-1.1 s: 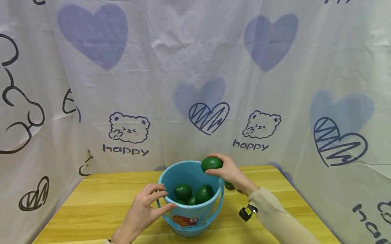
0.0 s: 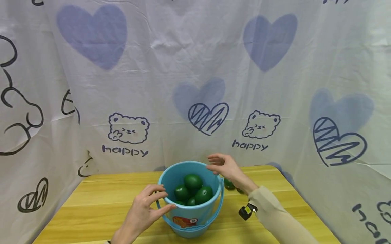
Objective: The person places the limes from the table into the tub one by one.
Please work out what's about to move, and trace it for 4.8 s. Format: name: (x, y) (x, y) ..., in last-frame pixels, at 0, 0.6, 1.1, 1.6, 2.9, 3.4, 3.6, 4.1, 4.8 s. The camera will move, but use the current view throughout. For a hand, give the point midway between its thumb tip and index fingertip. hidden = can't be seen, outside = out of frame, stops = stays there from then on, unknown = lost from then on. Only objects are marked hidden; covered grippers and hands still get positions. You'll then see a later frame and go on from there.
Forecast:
green lime: (239, 190) (239, 190) (239, 190) (239, 190) (239, 190) (241, 184) (242, 184) (247, 184) (250, 178)
right hand: (205, 160) (211, 160) (217, 163) (224, 167) (237, 175) (235, 178) (236, 178) (239, 180) (242, 172)

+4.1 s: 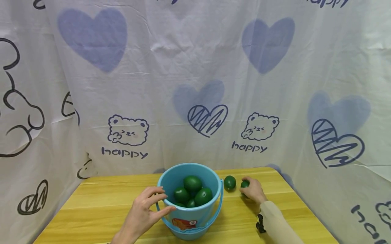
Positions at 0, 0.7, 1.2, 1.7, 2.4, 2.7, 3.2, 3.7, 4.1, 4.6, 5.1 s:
green lime: (246, 185) (250, 179) (241, 172) (232, 169) (224, 166) (221, 166) (211, 170) (202, 177) (195, 180) (186, 203) (186, 203)
right hand: (238, 181) (241, 173) (231, 168) (222, 166) (216, 164) (214, 164) (206, 167) (197, 173) (192, 175) (192, 175) (201, 169)

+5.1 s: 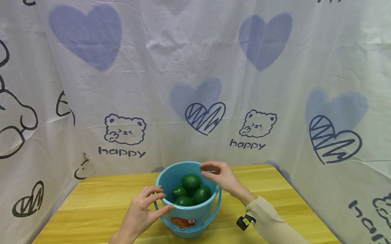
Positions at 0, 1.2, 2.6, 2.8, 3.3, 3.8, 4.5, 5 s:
green lime: (228, 181) (228, 181) (228, 180) (228, 180) (227, 180) (229, 178) (231, 173) (227, 165)
right hand: (199, 167) (222, 166) (225, 173) (224, 172) (224, 175) (225, 173) (223, 168) (219, 161)

